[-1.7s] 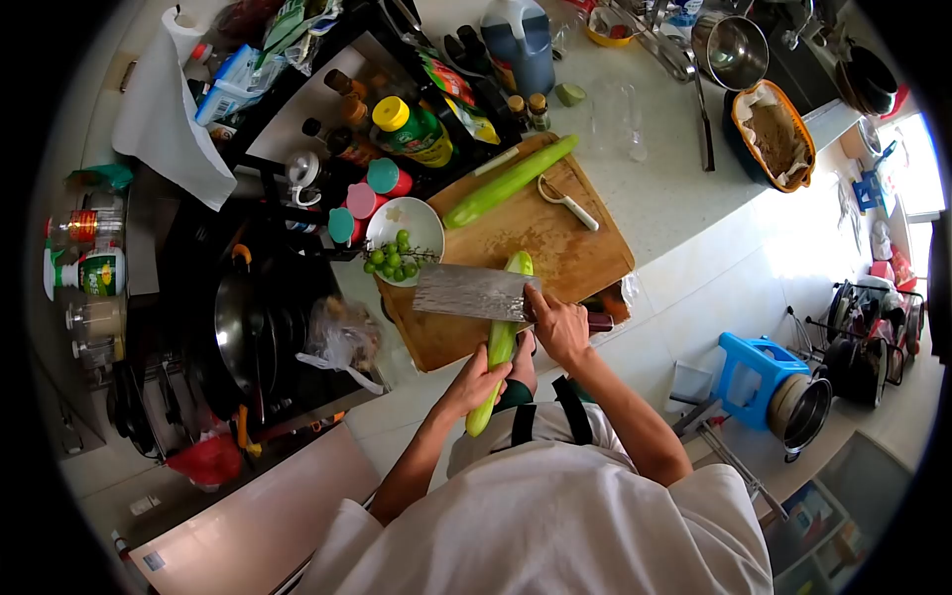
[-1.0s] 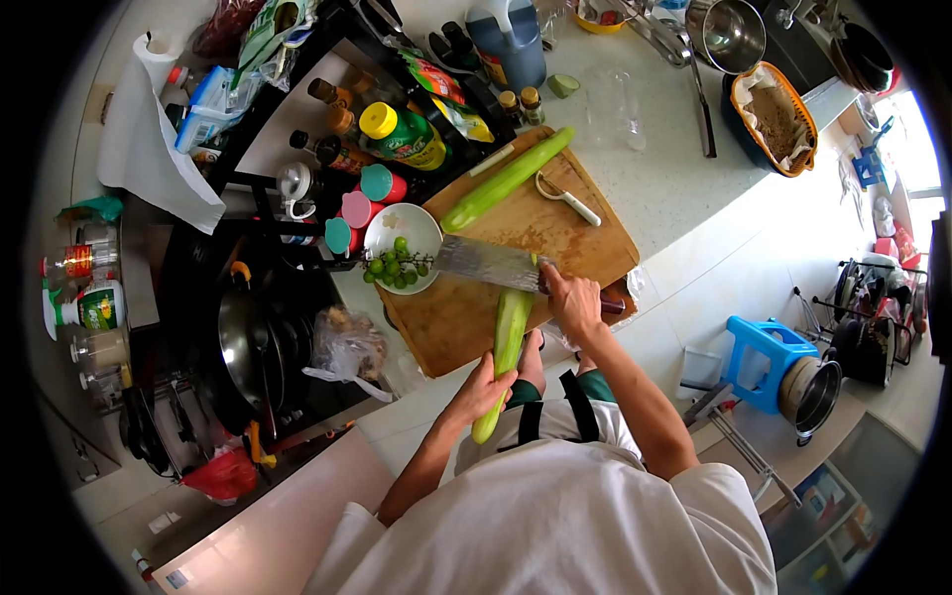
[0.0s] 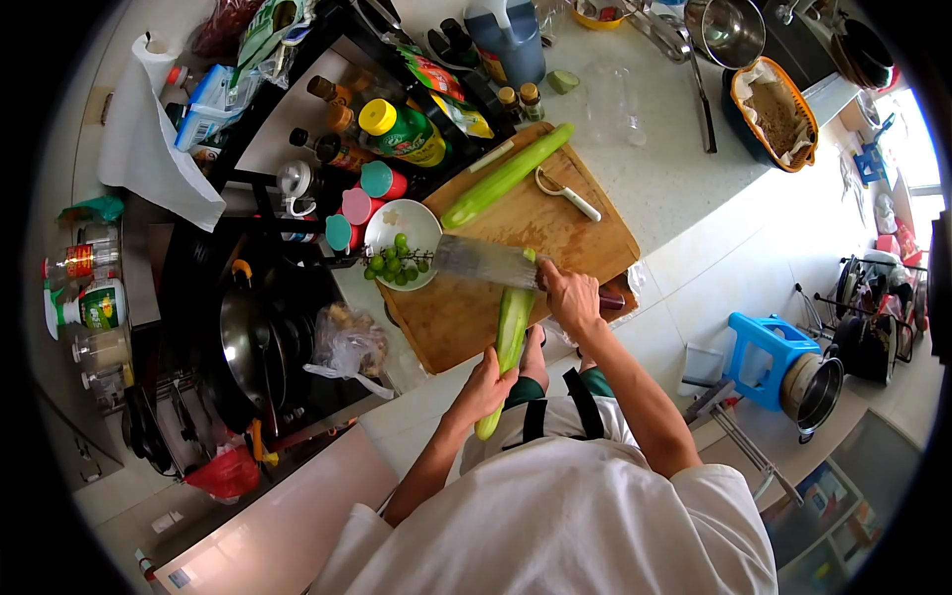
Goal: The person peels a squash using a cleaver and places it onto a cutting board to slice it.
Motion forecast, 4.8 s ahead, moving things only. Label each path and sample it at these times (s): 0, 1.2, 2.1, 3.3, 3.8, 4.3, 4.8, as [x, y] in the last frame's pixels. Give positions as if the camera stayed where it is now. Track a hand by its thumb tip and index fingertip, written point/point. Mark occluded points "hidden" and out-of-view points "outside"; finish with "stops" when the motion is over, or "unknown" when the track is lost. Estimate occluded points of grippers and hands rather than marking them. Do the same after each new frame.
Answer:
steel cleaver: [492, 263] [494, 258] [495, 258] [491, 275] [480, 268] [476, 276] [492, 264]
long green squash: [509, 344] [504, 344] [501, 344] [496, 342] [495, 345] stops
left hand: [514, 369]/[501, 360] [510, 367]/[511, 362] [502, 364]/[515, 354] [485, 358]/[506, 354] [482, 357]/[512, 349] [477, 354]/[513, 347] [468, 358]/[508, 350]
right hand: [552, 282]/[549, 267] [551, 276]/[551, 269] [547, 274]/[548, 268] [556, 297]/[549, 288] [543, 289]/[531, 268] [539, 295]/[527, 273] [550, 283]/[548, 276]

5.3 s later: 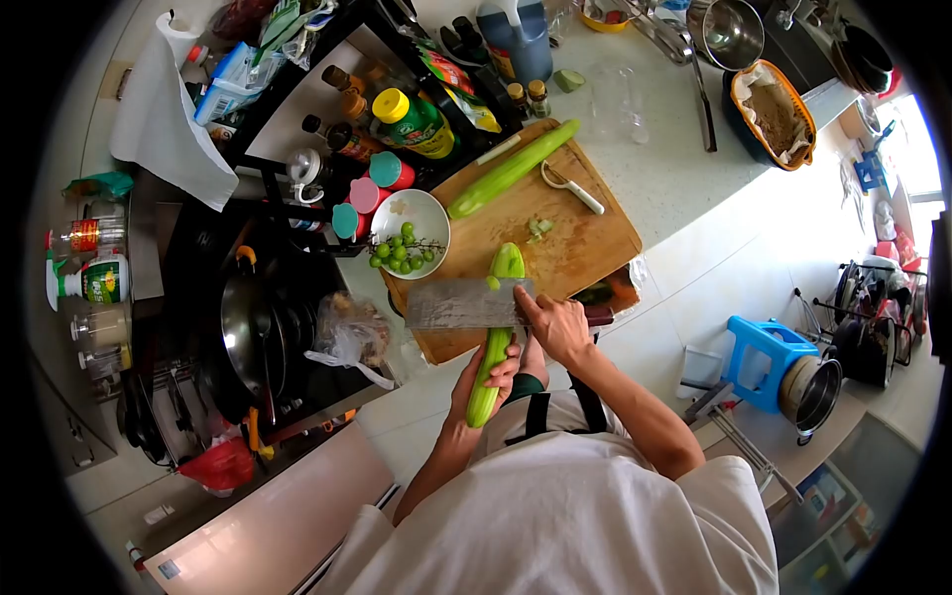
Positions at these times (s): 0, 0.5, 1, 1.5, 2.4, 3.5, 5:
steel cleaver: [473, 303] [484, 276] [490, 259] [458, 336] [467, 316] [476, 289] [492, 251]
right hand: [535, 314]/[520, 288] [545, 290]/[533, 268] [554, 279]/[541, 258] [528, 340]/[508, 312] [539, 320]/[520, 292] [545, 300]/[528, 272] [554, 272]/[547, 262]

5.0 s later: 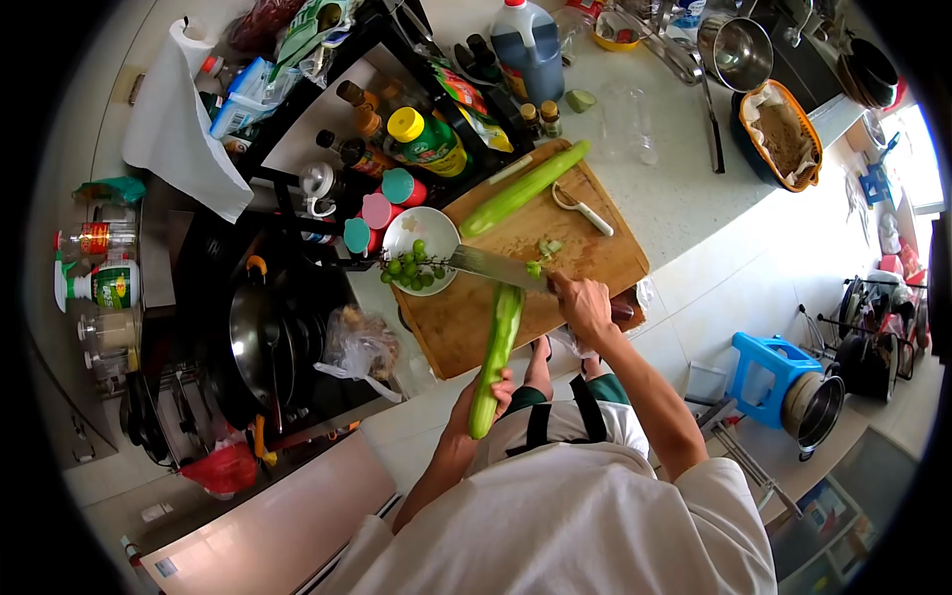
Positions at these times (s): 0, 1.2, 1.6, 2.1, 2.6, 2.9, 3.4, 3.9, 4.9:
steel cleaver: [503, 271] [475, 326] [479, 312] [479, 316] [483, 309] [490, 300] [494, 302] [499, 286] [526, 279]
long green squash: [501, 341] [502, 347] [501, 345] [501, 346] [504, 344] [505, 344] [504, 345] [503, 347] [479, 323]
left hand: [488, 369]/[508, 357] [494, 355]/[503, 365] [494, 355]/[517, 349] [496, 358]/[526, 345] [496, 363]/[524, 349] [493, 362]/[523, 352] [494, 364]/[522, 356] [493, 364]/[520, 355] [452, 352]/[445, 334]
right hand: [563, 292]/[556, 282] [543, 330]/[522, 302] [544, 317]/[528, 290] [546, 325]/[528, 293] [551, 315]/[531, 288] [554, 306]/[537, 282] [561, 311]/[542, 286] [563, 300]/[547, 276] [591, 296]/[577, 273]

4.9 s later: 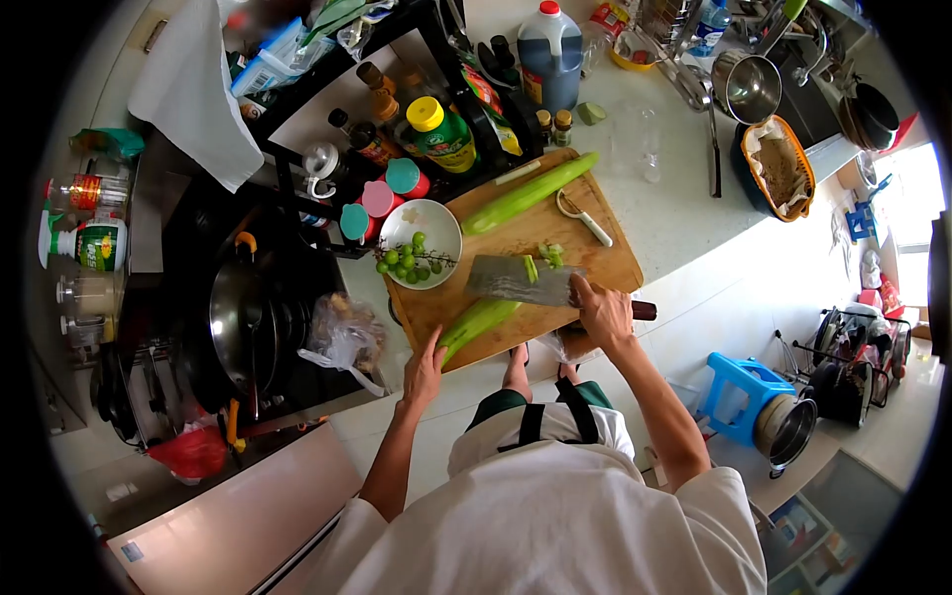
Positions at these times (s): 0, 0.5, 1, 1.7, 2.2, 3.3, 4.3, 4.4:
steel cleaver: [527, 281] [562, 289] [571, 298] [633, 353] [665, 382] [651, 359] [499, 389] [498, 386]
long green squash: [473, 321] [456, 316] [456, 316] [456, 316] [456, 316] [467, 302] [537, 328] [537, 329]
pile of green squash peelings: [552, 254] [552, 254] [559, 261] [567, 269] [591, 299] hidden hidden hidden
left hand: [444, 348]/[437, 329] [528, 310]/[542, 295] [562, 276]/[572, 273] [546, 262]/[556, 243] [566, 297]/[580, 284] [447, 365]/[432, 344] [523, 360]/[543, 347] [525, 360]/[547, 346]
right hand: [589, 302]/[577, 280] [616, 302]/[609, 280] [607, 305]/[595, 282] [682, 381]/[677, 355] [702, 417]/[702, 393] [691, 399]/[686, 373] [562, 398]/[548, 364] [559, 397]/[548, 360]

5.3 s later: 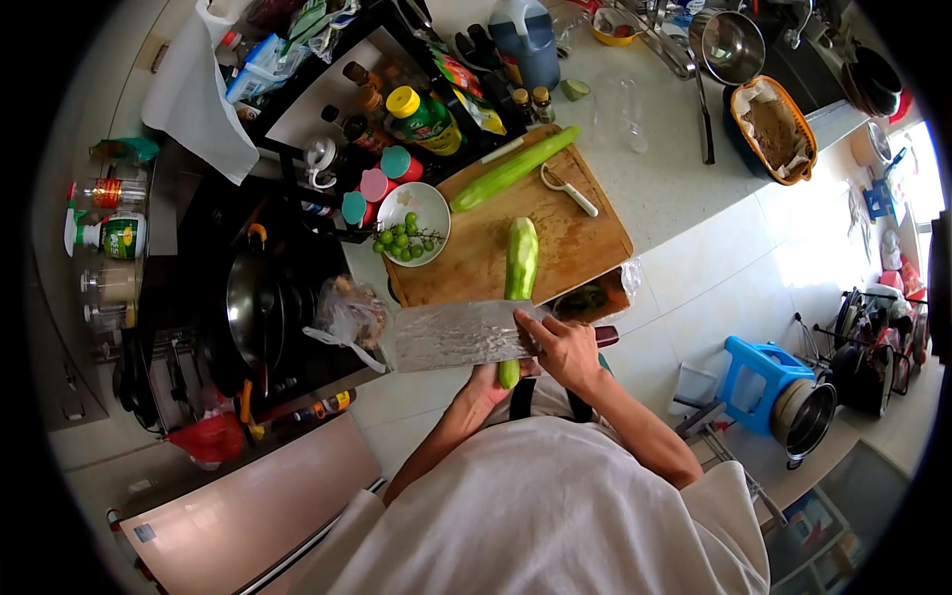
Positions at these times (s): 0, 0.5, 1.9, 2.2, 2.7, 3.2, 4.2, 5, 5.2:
steel cleaver: [467, 333] [476, 327] [477, 326] [489, 312] [495, 317] [484, 319] [525, 282] [465, 347] [466, 346]
left hand: [507, 328]/[527, 323] [512, 328]/[527, 336] [514, 326]/[529, 327] [515, 322]/[524, 340] [513, 319]/[525, 342] [513, 320]/[529, 342] [503, 316]/[520, 335] [483, 325]/[500, 321] [482, 325]/[500, 320]
right hand: [543, 347]/[520, 310] [549, 341]/[528, 307] [549, 347]/[532, 309] [562, 337]/[544, 302] [569, 332]/[551, 300] [558, 335]/[539, 303] [583, 306]/[575, 274] [528, 357]/[515, 320] [535, 353]/[515, 320]

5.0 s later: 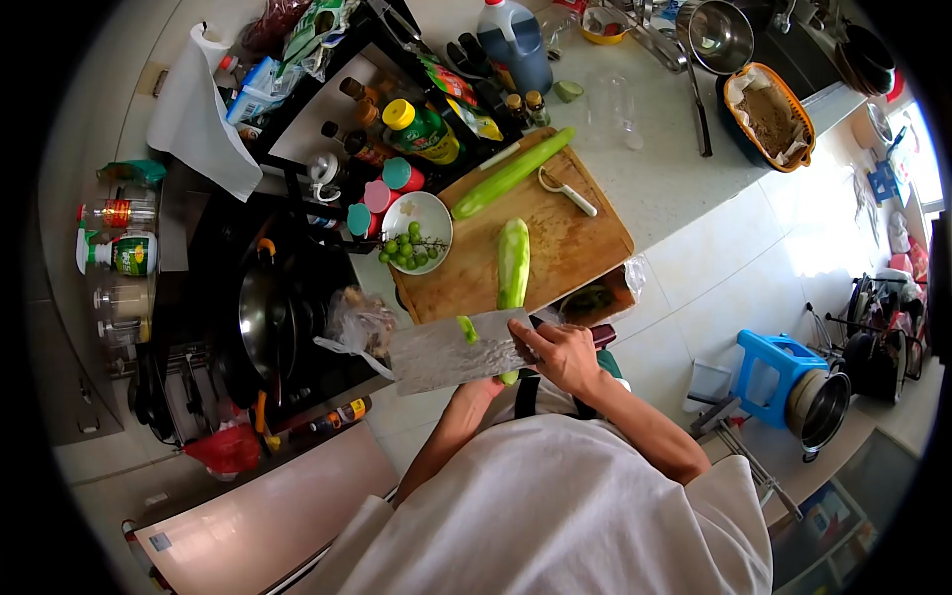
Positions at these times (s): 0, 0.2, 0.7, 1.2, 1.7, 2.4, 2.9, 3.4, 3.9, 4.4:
steel cleaver: [467, 350] [468, 349] [471, 336] [465, 341] [468, 332] [498, 305] [480, 317] [499, 293] [511, 277] [532, 255]
left hand: [487, 328]/[505, 324] [487, 329]/[504, 323] [499, 325]/[517, 324] [499, 326]/[514, 325] [498, 323]/[516, 323] [503, 319]/[518, 327] [505, 318]/[519, 325] [495, 309]/[516, 334] [497, 312]/[512, 332] [487, 312]/[515, 304]
right hand: [530, 358]/[515, 322] [536, 354]/[515, 322] [543, 342]/[522, 309] [530, 353]/[518, 313] [541, 339]/[523, 306] [560, 321]/[547, 289] [551, 330]/[532, 294] [565, 313]/[549, 281] [572, 304]/[560, 272] [588, 288]/[578, 264]

